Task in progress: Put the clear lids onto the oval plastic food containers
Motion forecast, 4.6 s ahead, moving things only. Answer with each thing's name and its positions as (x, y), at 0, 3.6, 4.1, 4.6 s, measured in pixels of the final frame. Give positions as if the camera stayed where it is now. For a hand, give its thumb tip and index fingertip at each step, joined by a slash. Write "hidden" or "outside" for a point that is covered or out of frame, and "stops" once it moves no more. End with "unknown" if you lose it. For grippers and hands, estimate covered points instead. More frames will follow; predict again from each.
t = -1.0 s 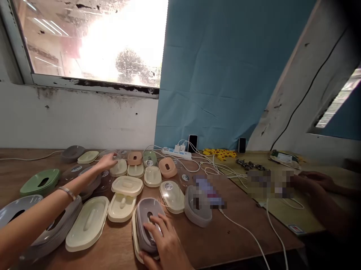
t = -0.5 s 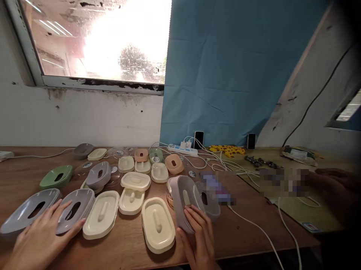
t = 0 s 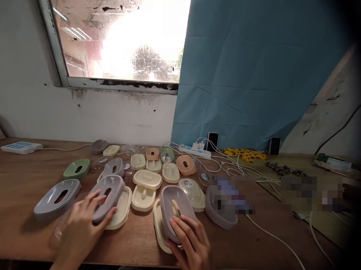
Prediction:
large mauve oval container shell: (177, 211) (168, 221) (168, 221) (165, 221)
large grey-purple oval container shell: (107, 197) (113, 201) (109, 211) (107, 214)
large clear lid with sticker: (191, 191) (131, 250) (145, 237) (164, 218)
large clear lid with sticker: (60, 232) (112, 199) (108, 208) (107, 211)
left hand: (110, 207)/(103, 197) (119, 201)/(114, 189) (115, 215)/(112, 198) (111, 225)/(110, 200)
right hand: (173, 240)/(171, 222) (120, 263)/(123, 238) outside/(128, 245) (165, 256)/(152, 216)

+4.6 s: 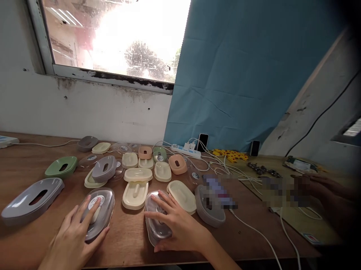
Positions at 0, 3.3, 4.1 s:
large mauve oval container shell: (158, 219) (99, 203) (99, 203)
large grey-purple oval container shell: (97, 214) (66, 211) (66, 211)
lavender oval container shell: (33, 200) (122, 186) (137, 195)
medium mauve oval container shell: (209, 205) (185, 194) (181, 200)
medium cream oval base: (182, 197) (177, 198) (173, 205)
large clear lid with sticker: (157, 216) (99, 200) (99, 200)
large clear lid with sticker: (96, 211) (69, 207) (69, 207)
left hand: (101, 225)/(100, 199) (120, 212)/(124, 202) (133, 215)/(139, 206)
right hand: (157, 253)/(145, 214) (188, 210)/(183, 196) (185, 221)/(179, 205)

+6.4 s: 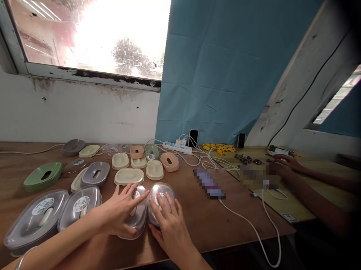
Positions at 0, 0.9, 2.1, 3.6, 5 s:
lavender oval container shell: (134, 214) (135, 207) (126, 213) stops
medium mauve oval container shell: (161, 202) (173, 199) (195, 186) stops
peach oval container shell: (170, 161) (170, 161) (165, 157) (167, 180) (168, 188)
small cream oval base: (155, 170) (155, 170) (155, 170) (158, 178) (159, 192)
medium clear lid with sticker: (134, 209) (135, 204) (127, 208) stops
medium clear lid with sticker: (161, 199) (173, 195) (195, 183) stops
left hand: (130, 233)/(148, 191) (146, 222)/(150, 194) (101, 172)/(100, 170) (96, 179)/(99, 169) (97, 179)/(99, 170)
right hand: (152, 222)/(149, 198) (170, 212)/(164, 193) (157, 168)/(160, 158) (172, 198)/(165, 187) (170, 201)/(165, 182)

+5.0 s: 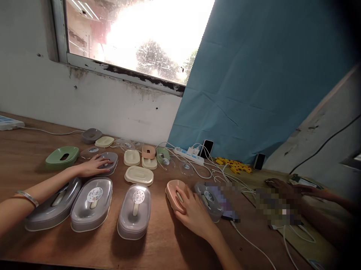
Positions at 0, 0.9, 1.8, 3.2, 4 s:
small grey-purple oval container shell: (105, 163) (105, 163) (108, 168) hidden (114, 171)
peach oval container shell: (177, 196) (180, 196) (177, 199) (175, 195) (166, 183)
small cream oval base: (169, 198) (175, 207) hidden hidden hidden
small clear lid with sticker: (92, 151) (92, 151) (92, 151) hidden (115, 167)
small clear lid with sticker: (166, 161) (166, 161) (165, 162) (177, 192) (169, 181)
left hand: (109, 170)/(112, 162) (109, 170)/(112, 163) (96, 153)/(96, 151) unknown
right hand: (180, 210)/(176, 188) (170, 189)/(173, 176) (164, 173)/(167, 158) (175, 208)/(175, 191) (166, 193)/(168, 178)

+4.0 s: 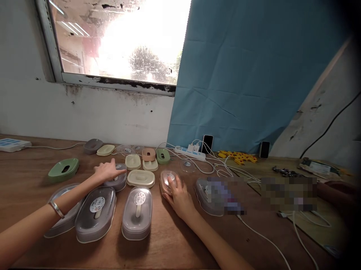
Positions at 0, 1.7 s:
left hand: (126, 169)/(114, 163) (127, 157)/(119, 152)

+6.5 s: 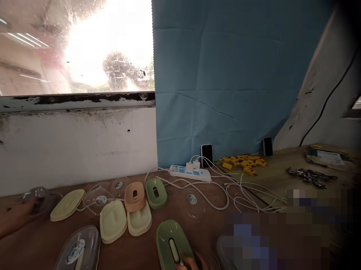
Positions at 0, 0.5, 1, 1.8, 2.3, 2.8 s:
small dusky purple oval container shell: hidden (113, 215) (119, 255) (119, 243) outside outside
small cream oval base: (113, 221) (109, 230) (104, 241) hidden hidden hidden

